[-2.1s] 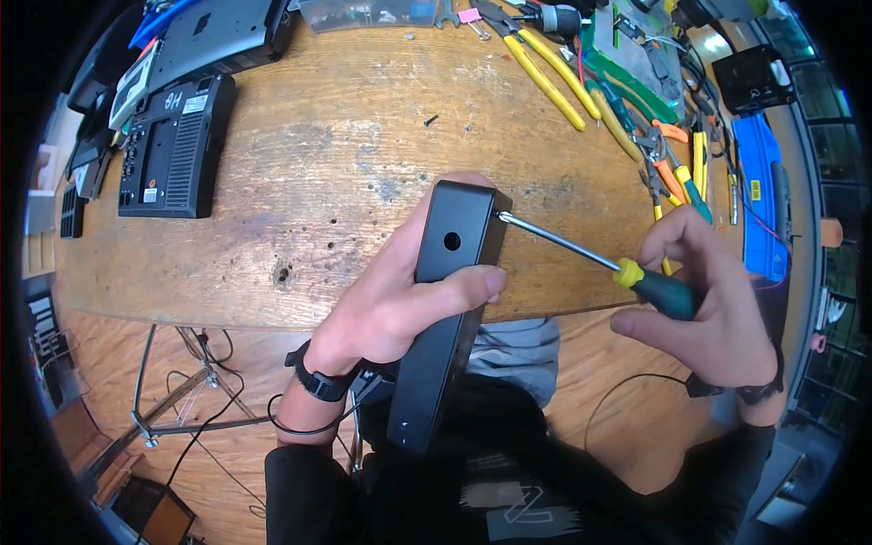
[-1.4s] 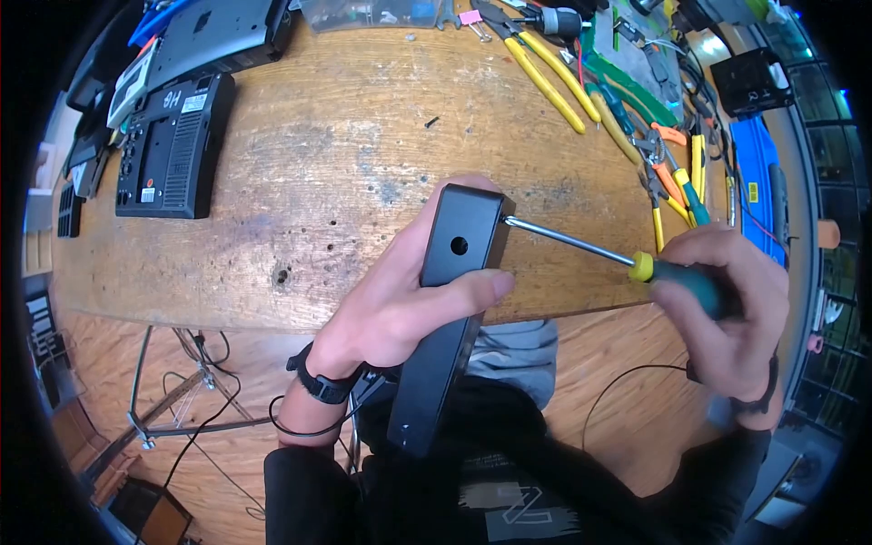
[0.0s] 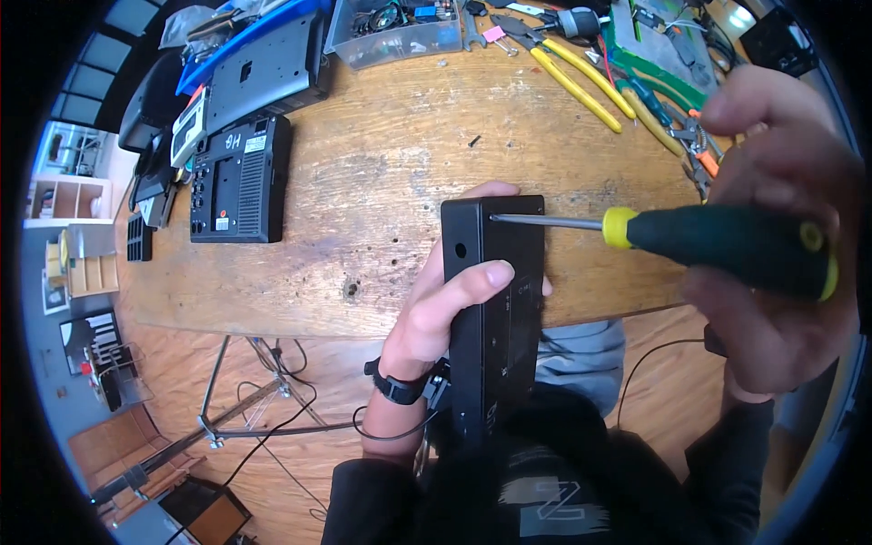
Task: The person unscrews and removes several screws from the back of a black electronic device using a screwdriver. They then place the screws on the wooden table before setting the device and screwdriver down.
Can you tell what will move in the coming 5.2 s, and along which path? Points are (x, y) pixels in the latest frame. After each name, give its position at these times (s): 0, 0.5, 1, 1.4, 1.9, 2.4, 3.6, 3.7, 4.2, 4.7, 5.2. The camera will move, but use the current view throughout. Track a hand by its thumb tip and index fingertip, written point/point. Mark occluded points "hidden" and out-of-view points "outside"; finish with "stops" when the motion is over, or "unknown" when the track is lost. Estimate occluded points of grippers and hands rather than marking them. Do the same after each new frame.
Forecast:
green and yellow screwdriver: (621, 228) (654, 208) (631, 201) (607, 205) (603, 212) (602, 204) (652, 145) (680, 135) (559, 114) (494, 112) (494, 118)
small black screw: (474, 140) (474, 140) (474, 140) (474, 140) (474, 140) (474, 140) (474, 140) (474, 140) (474, 140) (468, 144) (501, 156)
left hand: (499, 266)/(505, 191) (497, 273)/(511, 191) (479, 275)/(514, 180) stops
right hand: (675, 269)/(723, 114) (692, 220)/(722, 193) (696, 246)/(731, 207) (687, 250)/(723, 200) (684, 248)/(715, 159) (674, 247)/(701, 156) (713, 110)/(701, 106) (722, 83)/(712, 107) (522, 125)/(530, 121) (477, 143)/(478, 135) (487, 143)/(491, 135)

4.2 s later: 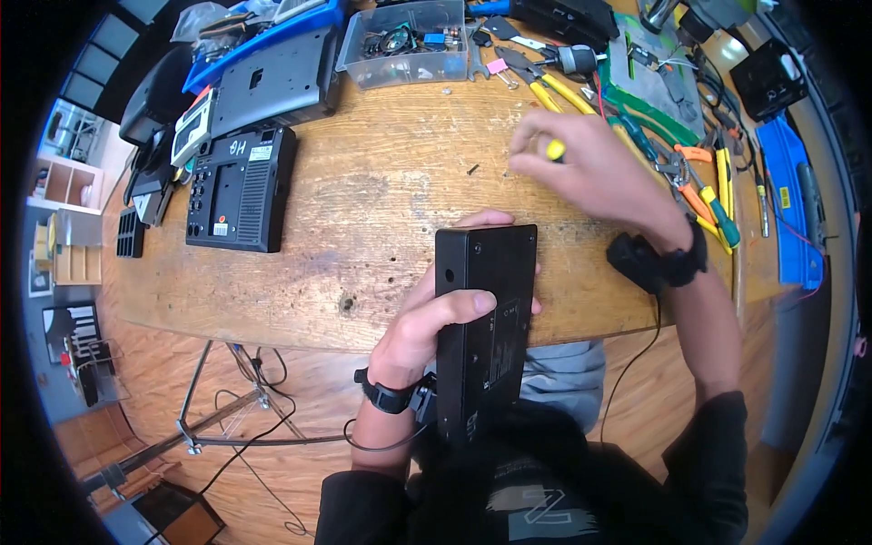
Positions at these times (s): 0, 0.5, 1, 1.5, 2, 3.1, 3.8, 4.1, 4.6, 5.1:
black electronic device: (484, 334) (480, 336) (485, 336) (468, 309) (461, 309) (470, 308) stops
green and yellow screwdriver: (555, 150) (493, 143) (493, 148) (601, 181) (539, 308) (675, 283) (632, 279) (599, 318) (593, 314) (581, 312)
small black screw: (473, 169) (466, 172) (497, 186) (537, 205) (463, 314) (469, 323) stops
left hand: (485, 307)/(504, 216) (490, 301)/(507, 220) (487, 303)/(507, 216) (420, 236)/(479, 204) (419, 235)/(477, 212) (432, 240)/(481, 211) (436, 239)/(487, 210) stops
right hand: (520, 158)/(527, 154) (475, 172)/(476, 164) (485, 172)/(489, 165) (540, 195)/(547, 192) (480, 308)/(486, 298) (626, 253)/(599, 218) (671, 301)/(684, 276) (667, 336)/(672, 313) (662, 330)/(664, 310) (649, 336)/(653, 272)

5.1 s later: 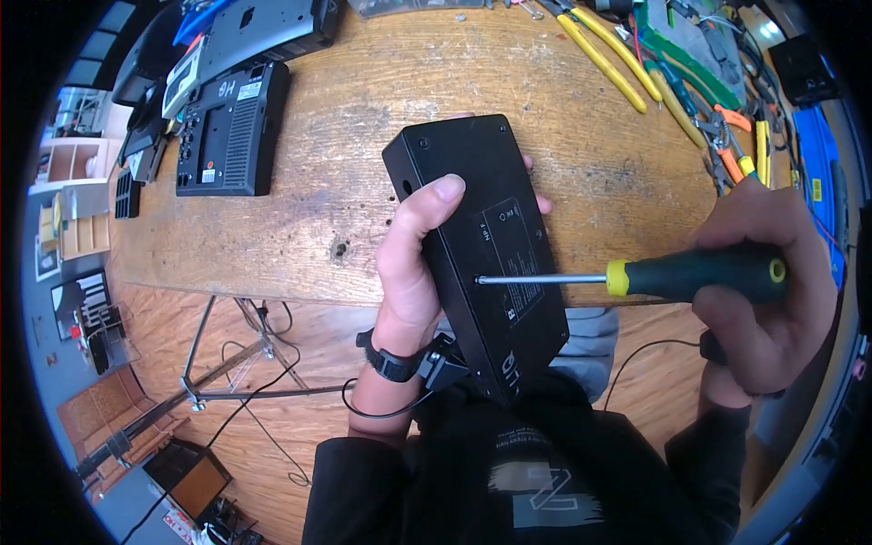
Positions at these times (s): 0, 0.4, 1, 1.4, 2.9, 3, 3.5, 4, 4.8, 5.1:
black electronic device: (480, 259) (480, 262) (479, 262) hidden (487, 263) (489, 265) (539, 306) (610, 355) (618, 295) (589, 245)
green and yellow screwdriver: (617, 278) (614, 278) (609, 288) (607, 302) (615, 293) (614, 282) (623, 305) (648, 339) (674, 315) (651, 286)
small black screw: (478, 279) (475, 283) (475, 284) (472, 285) (492, 299) (468, 275) (486, 307) (578, 373) (566, 291) (538, 242)
small black screw: hidden hidden hidden hidden hidden hidden (607, 385) (618, 380) (632, 374) (619, 357)
right hand: (694, 320)/(712, 240) (698, 332)/(729, 207) (707, 320)/(736, 216) (690, 348)/(721, 274) (657, 307)/(715, 187) (665, 296)/(704, 196) (664, 316)/(641, 282) (653, 377)/(614, 345) (656, 344)/(643, 334) (643, 309)/(630, 292)

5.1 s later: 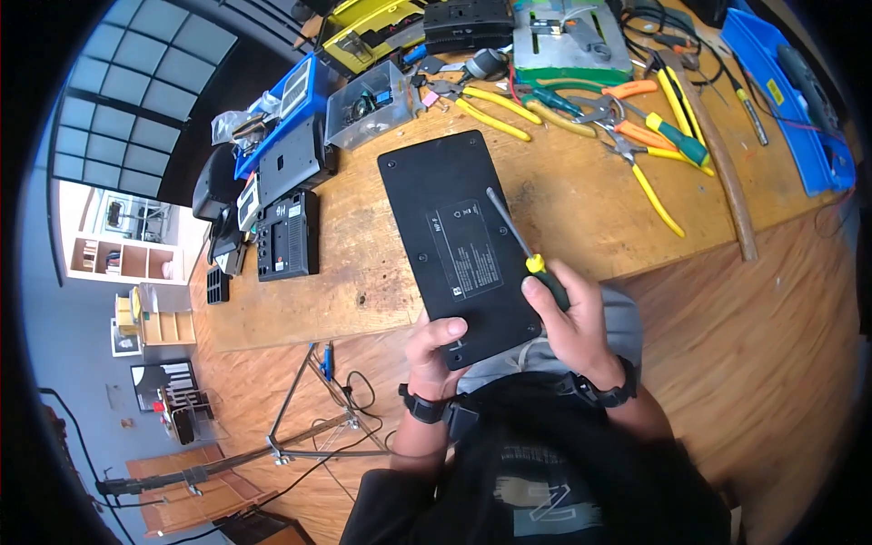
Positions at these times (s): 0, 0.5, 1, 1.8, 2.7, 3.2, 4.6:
black electronic device: (459, 249) (365, 159) (370, 153) (373, 156) (371, 162) (370, 158) (373, 171)
green and yellow screwdriver: (535, 264) (519, 173) (487, 171) (487, 191) (476, 201) (465, 196) (419, 186)
small black screw: (422, 256) (344, 156) (351, 154) (356, 157) (352, 153) (354, 153) hidden
small black screw: (531, 328) (413, 215) (403, 200) (398, 198) (423, 212) (416, 209) (390, 202)
left hand: (452, 325)/(470, 264) (364, 212)/(393, 157) (362, 194)/(398, 156) (363, 195)/(398, 162) (364, 191)/(393, 162) (364, 192)/(392, 160) (371, 198)/(389, 175)
right hand: (526, 282)/(525, 275) (527, 180)/(528, 182) (492, 178)/(493, 179) (500, 202)/(491, 183) (492, 206)/(485, 188) (480, 200)/(474, 182) (460, 173)/(405, 150)

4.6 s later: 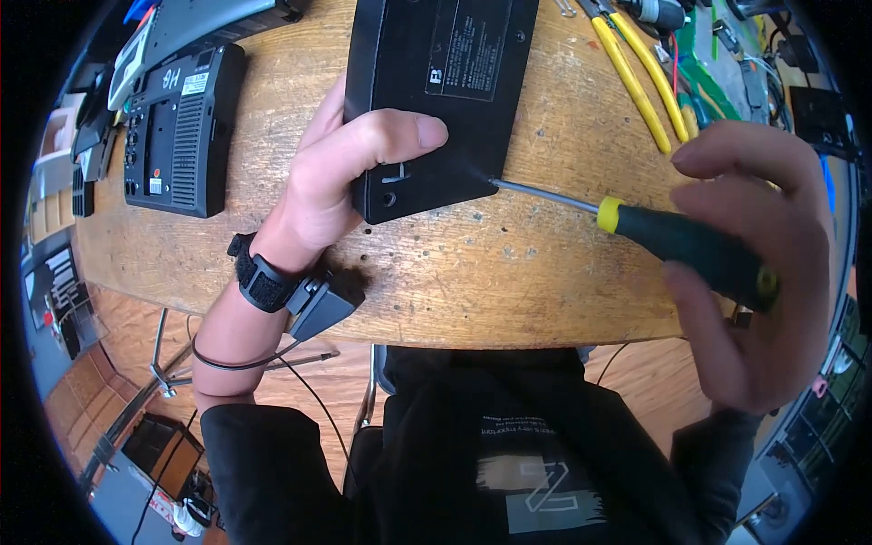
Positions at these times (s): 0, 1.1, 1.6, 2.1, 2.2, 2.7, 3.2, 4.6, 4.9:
black electronic device: (443, 61) (443, 57) (442, 57) (445, 58) (445, 58) (445, 91) (453, 95) (440, 65) (439, 59)
green and yellow screwdriver: (610, 215) (609, 226) (611, 223) (616, 217) (617, 218) (610, 225) (610, 220) (568, 177) (522, 175)
small black screw: (492, 181) (491, 162) (492, 159) (497, 166) (498, 166) (506, 184) (515, 200) (497, 173) (494, 177)
left hand: (421, 128)/(467, 84) (418, 139)/(449, 75) (412, 139)/(446, 77) (414, 133)/(455, 86) (416, 133)/(459, 86) (412, 106)/(473, 83) (401, 109)/(484, 91) (414, 138)/(441, 92) (420, 151)/(441, 88)
right hand: (699, 267)/(693, 180) (660, 319)/(681, 235) (672, 312)/(688, 208) (677, 294)/(691, 184) (676, 293)/(692, 181) (684, 298)/(713, 192) (683, 287)/(709, 207) (520, 213)/(538, 181) (504, 203)/(516, 169)

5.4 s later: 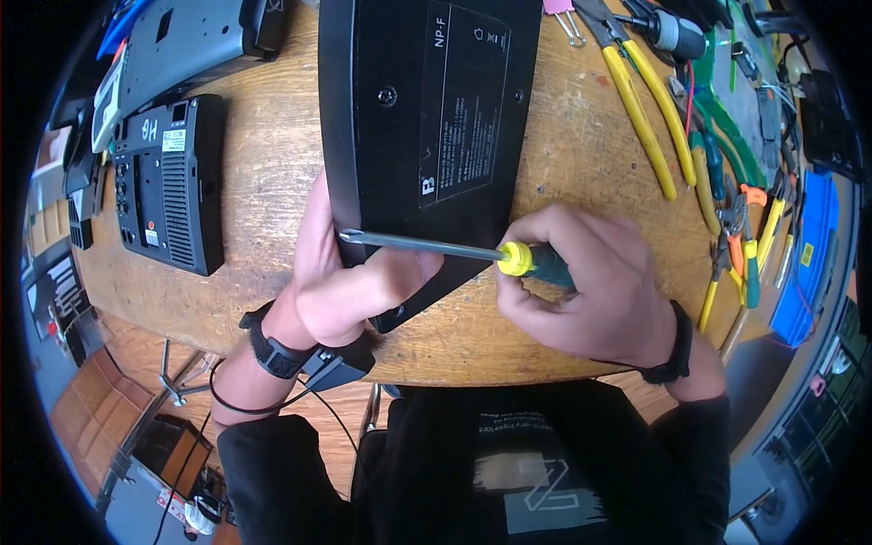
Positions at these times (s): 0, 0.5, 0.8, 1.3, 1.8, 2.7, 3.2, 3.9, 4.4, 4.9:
black electronic device: (425, 136) (418, 138) (422, 120) (438, 133) (414, 180) (411, 191) (427, 199) stops
green and yellow screwdriver: (515, 258) (614, 241) (629, 166) (685, 136) (711, 193) (635, 231) (638, 240) (633, 229) stops
small black screw: (387, 95) (376, 88) (373, 84) (341, 149) hidden hidden hidden hidden hidden hidden
small black screw: (522, 261) (560, 260) (602, 190) (624, 185) stops
left hand: (416, 256)/(424, 160) (406, 259)/(420, 152) (407, 254)/(430, 142) (264, 248)/(479, 104) (373, 207)/(475, 111) (390, 240)/(417, 144) (406, 237)/(433, 146) stops
right hand: (513, 273)/(518, 251) (573, 264)/(592, 252) (617, 199)/(627, 192) (689, 175)/(693, 143) (737, 217)/(725, 183) (667, 248)/(664, 230) (723, 231)/(727, 213) (707, 260)/(734, 189) (703, 281)/(731, 195) (693, 282)/(736, 198)

